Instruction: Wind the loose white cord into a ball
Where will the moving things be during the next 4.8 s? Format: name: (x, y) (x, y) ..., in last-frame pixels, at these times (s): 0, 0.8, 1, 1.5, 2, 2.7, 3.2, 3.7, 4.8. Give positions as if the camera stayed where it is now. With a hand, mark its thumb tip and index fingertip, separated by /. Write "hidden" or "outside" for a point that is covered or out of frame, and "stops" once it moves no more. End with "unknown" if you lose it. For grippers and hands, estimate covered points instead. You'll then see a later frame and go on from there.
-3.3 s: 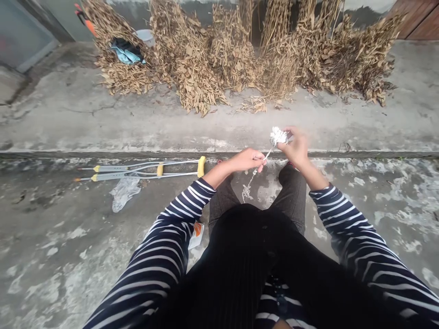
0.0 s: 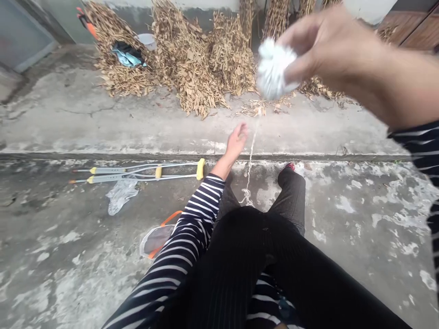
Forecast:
ball of white cord: hidden (304, 52) (280, 90) (282, 92) (279, 153) (292, 107) (319, 42) (294, 127) (330, 37)
left hand: (246, 134)/(246, 127) (254, 165)/(253, 169) (252, 137)/(252, 128) (282, 139)/(275, 149) (272, 137)/(269, 144) (284, 142)/(277, 152) (288, 128)/(281, 138) (282, 113)/(278, 117) (274, 152)/(272, 148)

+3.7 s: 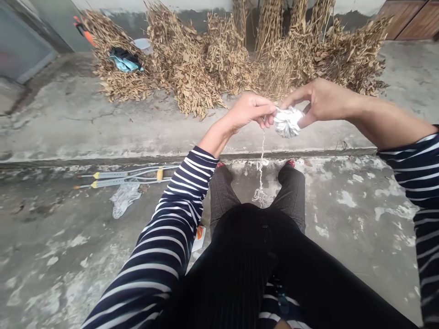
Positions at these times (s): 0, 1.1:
ball of white cord: (288, 122) (318, 28)
left hand: (275, 107)/(272, 112) (270, 148)/(269, 144)
right hand: (294, 129)/(283, 110) (320, 51)/(321, 27)

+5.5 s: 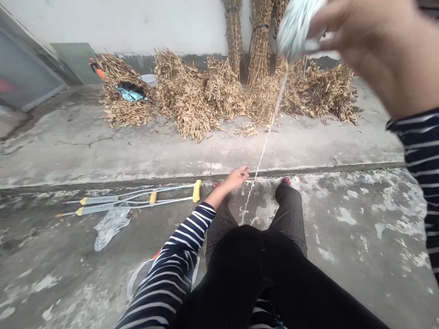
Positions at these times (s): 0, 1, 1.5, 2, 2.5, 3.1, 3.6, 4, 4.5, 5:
ball of white cord: hidden (264, 163) (258, 177) (268, 182) (274, 176) (267, 185) (282, 158) (268, 145) (264, 178) (277, 164)
left hand: (252, 174)/(252, 168) (255, 183)/(256, 187) (253, 169)/(249, 175) (253, 173)/(249, 182) (247, 183)/(246, 188) (261, 174)/(262, 178) (267, 190)/(265, 194) (259, 189)/(256, 196) (254, 165)/(255, 171) (263, 174)/(261, 181)

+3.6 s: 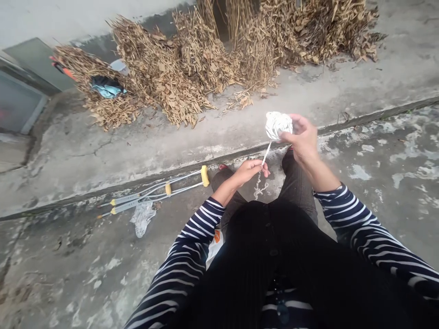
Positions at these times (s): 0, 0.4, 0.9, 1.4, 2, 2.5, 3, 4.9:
ball of white cord: (279, 126) (259, 114) (262, 154) (274, 134) (305, 24) (278, 14) outside outside
left hand: (267, 165)/(266, 170) (258, 167)/(256, 175) (248, 142)/(250, 148) (260, 149)/(260, 157) (258, 167)/(257, 172) (257, 158)/(258, 157) (256, 127)/(253, 117) (253, 169)/(250, 161)
right hand: (278, 133)/(282, 118) (271, 119)/(255, 108) (272, 156)/(257, 147) (271, 148)/(269, 125) (293, 62)/(292, 23) unknown

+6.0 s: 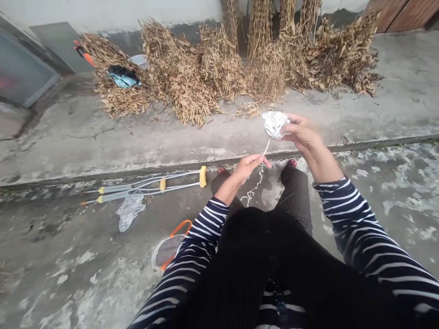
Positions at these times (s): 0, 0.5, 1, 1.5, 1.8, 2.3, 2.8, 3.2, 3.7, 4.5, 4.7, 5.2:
ball of white cord: (276, 124) (288, 129) (312, 109) (281, 134) (277, 145) (291, 137) (270, 168) (281, 158) (282, 133) (274, 170) (281, 153) (283, 114)
left hand: (266, 157)/(267, 165) (264, 180)/(261, 187) (251, 174)/(249, 182) (266, 156)/(263, 141) (278, 148)/(277, 151) (271, 176)/(266, 184) (259, 154)/(257, 161) (270, 162)/(266, 169) (269, 166)/(266, 173) (268, 156)/(263, 163) (270, 159)/(265, 167) (270, 153)/(268, 163)
right hand: (278, 131)/(275, 119) (286, 136)/(290, 121) (307, 117)/(312, 100) (280, 141)/(282, 125) (281, 153)/(279, 136) (291, 146)/(294, 130) (279, 174)/(267, 161) (280, 165)/(282, 146) (284, 141)/(288, 122) (279, 175)/(271, 161) (280, 159)/(280, 145) (280, 122)/(288, 104)

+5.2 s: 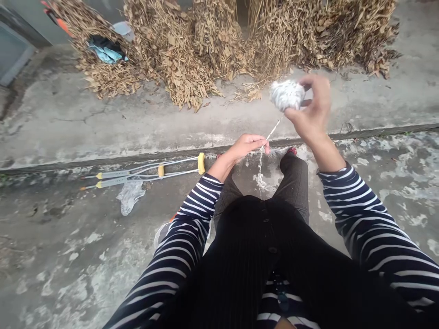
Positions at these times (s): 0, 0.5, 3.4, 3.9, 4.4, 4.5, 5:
ball of white cord: (287, 95) (279, 140) outside outside (294, 33) (282, 43) (279, 121)
left hand: (270, 141)/(267, 151) (262, 139)/(259, 148) (255, 151)/(252, 149) (249, 169)/(247, 172) (247, 142)/(248, 136) (247, 118)/(248, 111) (279, 125)/(278, 122)
right hand: (282, 105)/(293, 83) (285, 143)/(274, 133) unknown

